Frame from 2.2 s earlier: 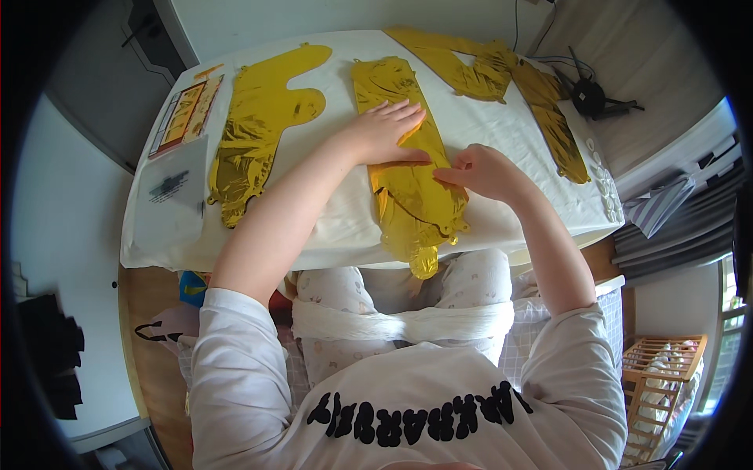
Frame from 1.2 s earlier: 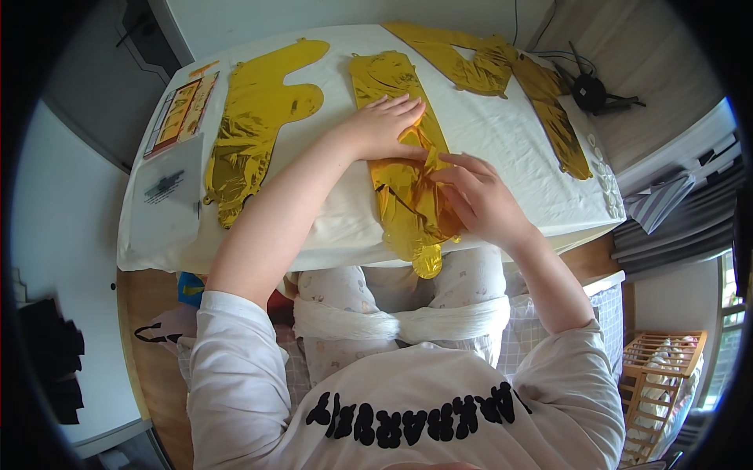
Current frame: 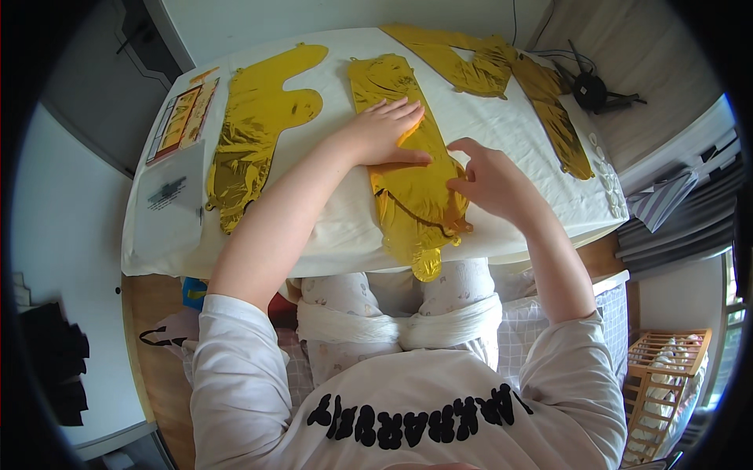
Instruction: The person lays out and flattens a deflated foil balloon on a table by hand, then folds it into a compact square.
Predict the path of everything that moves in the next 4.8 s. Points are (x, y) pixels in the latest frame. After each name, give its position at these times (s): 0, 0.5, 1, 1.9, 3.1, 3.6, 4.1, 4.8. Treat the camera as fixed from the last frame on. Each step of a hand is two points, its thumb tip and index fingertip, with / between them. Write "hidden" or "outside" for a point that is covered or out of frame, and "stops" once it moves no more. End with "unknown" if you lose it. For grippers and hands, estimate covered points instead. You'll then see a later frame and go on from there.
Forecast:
left hand: (429, 167)/(418, 106) (424, 163)/(419, 105) (420, 146)/(419, 106) unknown
right hand: (452, 184)/(451, 153) (440, 191)/(435, 146) (443, 191)/(430, 171) (455, 203)/(434, 188) (450, 210)/(429, 162) (451, 217)/(425, 155) (452, 221)/(421, 150) (451, 226)/(436, 189)

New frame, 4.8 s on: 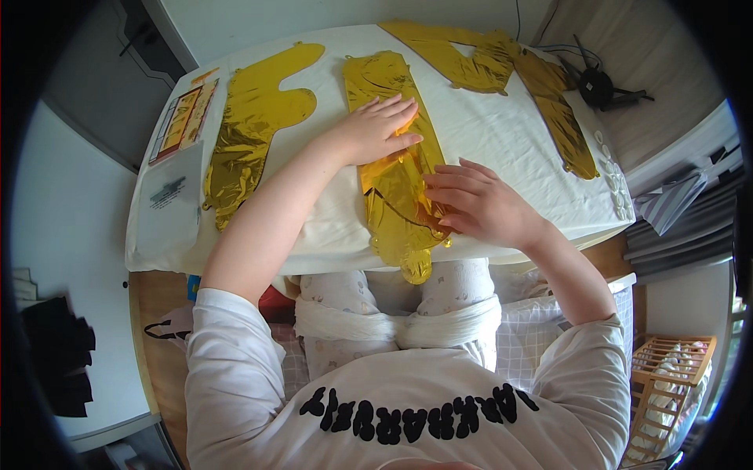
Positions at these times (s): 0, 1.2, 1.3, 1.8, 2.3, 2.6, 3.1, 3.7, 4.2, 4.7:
gold foil letter I balloon: (399, 162) (404, 172) (403, 172) (401, 172) (400, 175) (402, 184) (404, 193) stops
right hand: (444, 226)/(429, 189) (448, 269)/(422, 227) (448, 269)/(422, 227) (460, 259)/(425, 228) (454, 236)/(431, 225) (453, 244)/(433, 231) (457, 246)/(441, 236) stops

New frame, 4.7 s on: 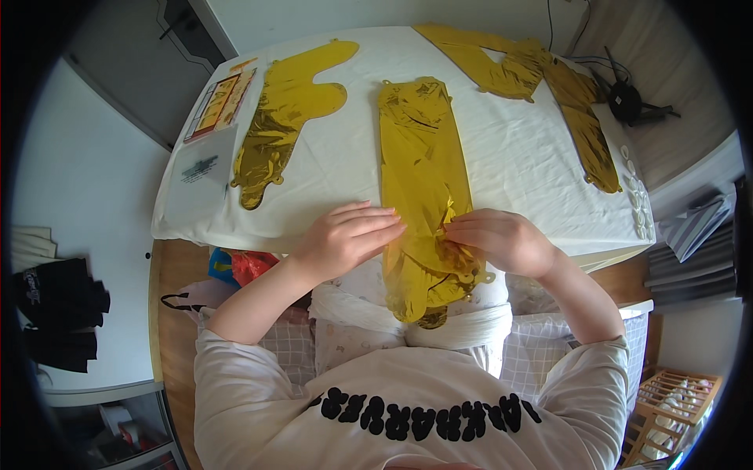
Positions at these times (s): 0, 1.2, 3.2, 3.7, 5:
gold foil letter I balloon: (426, 192) (428, 194) (426, 156) stops
left hand: (382, 240)/(400, 228) (378, 239)/(399, 211) (420, 256)/(426, 218) (419, 250)/(424, 219) (385, 250)/(406, 218)
right hand: (471, 245)/(453, 232) (478, 243)/(462, 223) (463, 190)/(455, 182) (489, 207)/(487, 173) (475, 241)/(467, 220)

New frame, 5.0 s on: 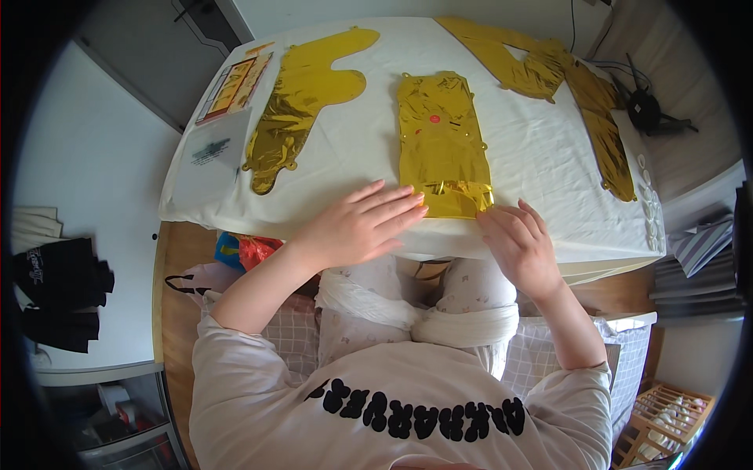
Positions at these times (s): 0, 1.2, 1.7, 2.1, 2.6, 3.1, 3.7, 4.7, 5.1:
gold foil letter I balloon: (442, 150) (450, 184) (450, 183) (451, 183) (456, 160) (457, 145) stops
left hand: (397, 242)/(421, 210) (410, 250)/(446, 217) (403, 245)/(441, 201) (407, 242)/(441, 201) (427, 209)/(431, 167) (409, 175)/(401, 140) (413, 182)/(403, 128) (421, 153)/(416, 130) (465, 175)/(482, 134)
right hand: (489, 238)/(483, 216) (496, 238)/(481, 217) (494, 232)/(478, 217) (495, 227)/(479, 213) (495, 193)/(490, 185) (489, 156)/(488, 149) (481, 150)/(490, 150) (479, 153)/(486, 149) (479, 151)/(487, 140)

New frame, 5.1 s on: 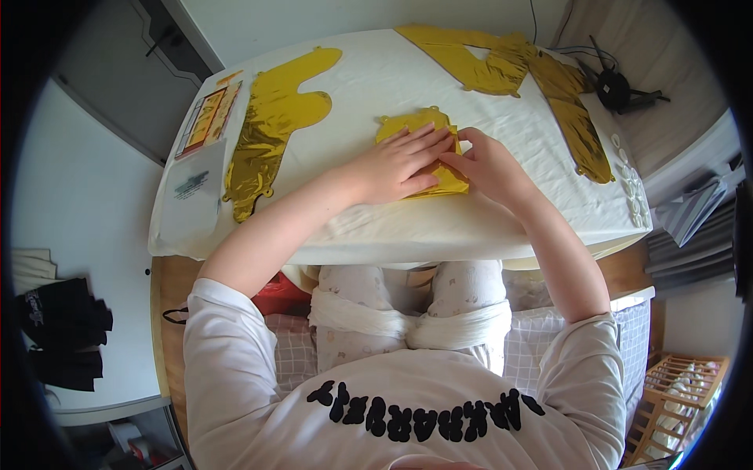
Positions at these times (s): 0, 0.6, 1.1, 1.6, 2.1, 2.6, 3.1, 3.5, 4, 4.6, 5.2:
gold foil letter I balloon: (424, 154) (421, 155) (419, 155) (422, 156) (413, 158) (409, 160) (413, 159) hidden hidden hidden (411, 159)
left hand: (436, 182)/(449, 139) (435, 187)/(448, 145) (436, 199)/(447, 147) (396, 187)/(397, 134) (395, 196)/(394, 137) (386, 202)/(388, 137) (376, 240)/(396, 192) (364, 221)/(373, 179) (366, 209)/(372, 175) (365, 208)/(370, 177) (362, 191)/(365, 175)
right hand: (447, 157)/(455, 144) (471, 196)/(465, 143) (474, 221)/(466, 199) (470, 213)/(464, 195) (420, 171)/(421, 129) (417, 188)/(419, 131) (416, 192)/(419, 132) unknown

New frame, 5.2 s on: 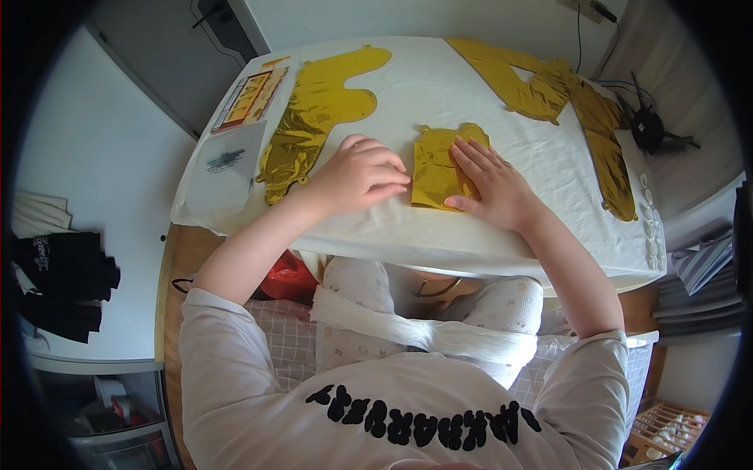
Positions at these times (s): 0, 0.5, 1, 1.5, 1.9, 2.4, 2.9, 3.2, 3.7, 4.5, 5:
gold foil letter I balloon: (448, 170) (448, 170) (450, 171) (454, 209) (457, 221) (464, 209) stops
left hand: (397, 194)/(402, 179) (426, 209)/(433, 146) (431, 220)/(442, 153) (422, 263)/(444, 238) (428, 263)/(453, 250) (421, 169)/(429, 146) (463, 190)/(471, 153) (464, 192)/(472, 148) (466, 196)/(470, 142) (463, 193)/(470, 135) (465, 194)/(470, 141)

